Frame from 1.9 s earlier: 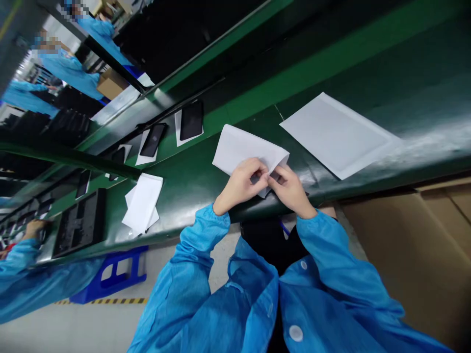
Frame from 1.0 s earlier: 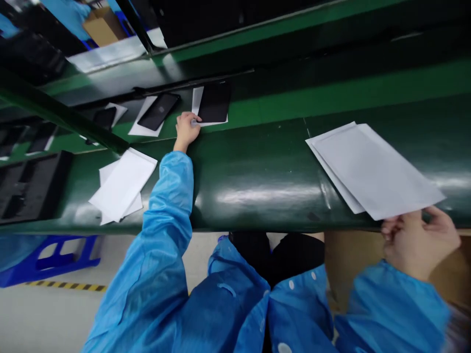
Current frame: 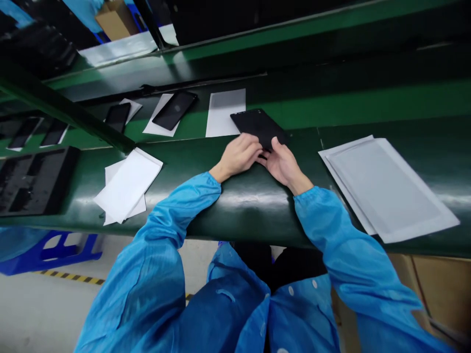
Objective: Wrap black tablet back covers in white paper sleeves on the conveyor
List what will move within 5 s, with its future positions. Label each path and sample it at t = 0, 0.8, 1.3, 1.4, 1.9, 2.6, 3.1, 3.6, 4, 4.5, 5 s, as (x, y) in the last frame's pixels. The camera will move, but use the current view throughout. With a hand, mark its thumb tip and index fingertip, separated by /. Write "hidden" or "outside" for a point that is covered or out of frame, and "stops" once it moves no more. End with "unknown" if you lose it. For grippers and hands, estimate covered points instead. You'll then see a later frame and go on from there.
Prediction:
black tablet back cover: (259, 127) (294, 113) (302, 109) (303, 111) (287, 128) (289, 134) (288, 135) (275, 144) (267, 154) (284, 173) hidden
white paper sleeve: (224, 113) (235, 112) (239, 112) (233, 113) (201, 192) (189, 194) (205, 175) (199, 175) (199, 174) (229, 163) (248, 162)
left hand: (259, 150)/(259, 147) (219, 132)/(222, 126) (222, 125)/(223, 126) (218, 119)/(220, 120) (216, 201)/(223, 193) (207, 189)/(212, 185) (219, 172)/(220, 172) (218, 163)/(216, 160) (213, 158)/(213, 158) (246, 159)/(241, 161) (270, 159)/(265, 159)
right hand: (267, 137)/(267, 141) (297, 135)/(302, 133) (298, 134)/(301, 130) (300, 134)/(302, 130) (301, 132)/(294, 134) (319, 122)/(289, 123) (318, 123)/(288, 126) (289, 137)/(284, 138) (276, 144)/(270, 140) (264, 162)/(254, 165) (265, 161)/(271, 154)

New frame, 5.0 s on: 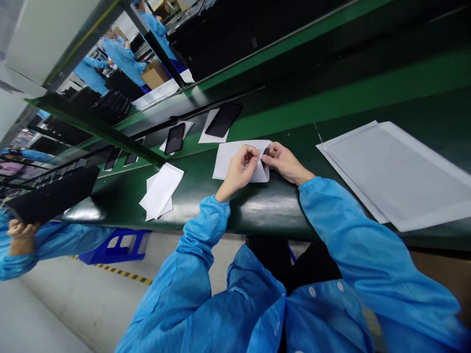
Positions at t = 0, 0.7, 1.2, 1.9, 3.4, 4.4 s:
white paper sleeve: (241, 161) (260, 164) (279, 163) (423, 180) (431, 176) (431, 176)
black tablet back cover: (224, 119) (224, 119) (208, 125) (235, 155) (322, 205) (348, 225)
white paper sleeve: (213, 129) (213, 129) (199, 125) (217, 156) (263, 197) (271, 192)
left hand: (260, 156)/(258, 158) (215, 143)/(218, 134) (217, 138)/(221, 137) (241, 159)/(249, 159) (221, 200)/(226, 197) (259, 209)/(257, 206)
right hand: (257, 159)/(268, 154) (282, 145)/(279, 147) (316, 142)/(330, 146) outside (343, 243)/(366, 244) (347, 255)/(343, 244)

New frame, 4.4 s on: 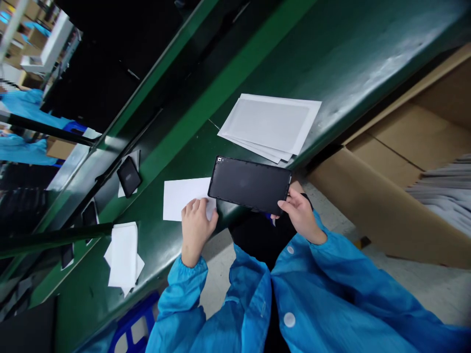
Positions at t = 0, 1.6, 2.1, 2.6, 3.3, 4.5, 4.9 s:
white paper sleeve: (188, 198) (225, 209) (273, 147) (273, 129) stops
black tablet back cover: (129, 176) (129, 176) (129, 176) (127, 175) (214, 152) (204, 171) (208, 174)
white paper sleeve: (135, 163) (135, 163) (135, 163) (135, 163) (135, 163) (174, 201) (169, 211)
left hand: (213, 209)/(210, 207) (251, 222)/(251, 226) (155, 193)/(152, 189) (140, 176)/(146, 181) (221, 196)/(222, 194) (146, 195)/(147, 194) (189, 207)/(187, 204)
right hand: (272, 201)/(271, 193) (245, 226)/(251, 229) (289, 165)/(296, 164) (276, 163)/(286, 156) (230, 188)/(229, 169) (237, 184)/(232, 171) (241, 187)/(236, 176)

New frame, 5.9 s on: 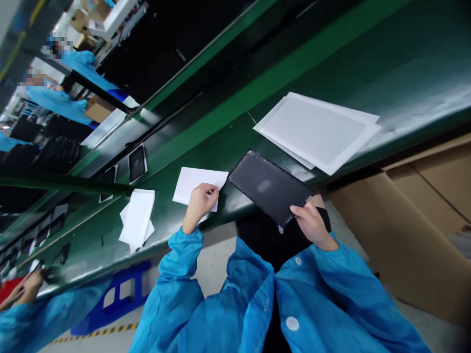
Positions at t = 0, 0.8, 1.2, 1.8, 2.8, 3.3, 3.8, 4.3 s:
black tablet back cover: (270, 187) (258, 198) (258, 218) hidden hidden hidden hidden hidden
white paper sleeve: (199, 188) (201, 191) (233, 194) (305, 169) (353, 146) (306, 133) (371, 150) outside
left hand: (215, 191)/(218, 193) (217, 190)/(218, 193) (250, 213)/(251, 216) (243, 178)/(241, 172) (309, 144)/(302, 123) (285, 136)/(279, 104) (325, 153)/(324, 125) (463, 123)/(467, 92)
right hand: (287, 204)/(282, 189) (274, 214)/(271, 201) (261, 221)/(259, 219) (315, 195)/(317, 194) (365, 158)/(377, 154) (337, 159)/(359, 131) (412, 185)/(422, 170) outside

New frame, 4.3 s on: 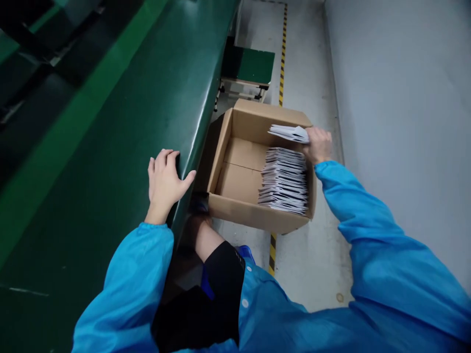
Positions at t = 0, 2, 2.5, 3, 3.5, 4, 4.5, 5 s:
left hand: (192, 173)/(180, 155) (196, 168)/(183, 153) (199, 169)/(187, 152) (101, 274)/(111, 256) outside outside outside outside

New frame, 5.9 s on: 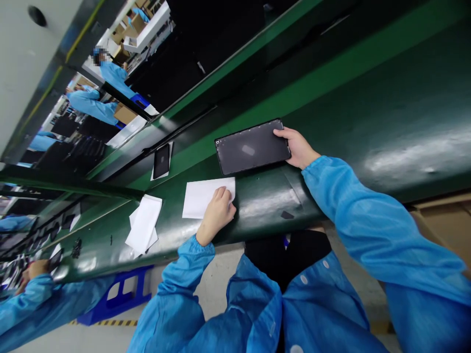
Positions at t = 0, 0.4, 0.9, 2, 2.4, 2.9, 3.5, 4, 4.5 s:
black tablet back cover: (252, 147) (255, 144) (253, 148) (252, 164) hidden hidden hidden hidden hidden
white paper sleeve: (208, 198) (206, 193) (201, 188) (225, 176) (242, 174) (275, 161) (334, 138) stops
black tablet back cover: (161, 161) (161, 161) (161, 161) (161, 161) (161, 161) (161, 161) (193, 147) (220, 155) (223, 157)
white paper sleeve: (163, 166) (163, 166) (163, 166) (163, 166) (163, 166) (163, 166) (196, 149) (212, 159) (210, 161)
left hand: (228, 204)/(231, 202) (222, 186)/(224, 189) (217, 184)/(218, 187) (247, 163)/(243, 170) (256, 170)/(258, 172) (178, 175)/(173, 170) (181, 162)/(184, 163) (210, 176)/(216, 173) (208, 180)/(215, 173)
right hand: (271, 133)/(269, 131) (272, 131)/(269, 128) (270, 134)/(268, 130) (249, 153)/(249, 161) (249, 169)/(255, 166) unknown

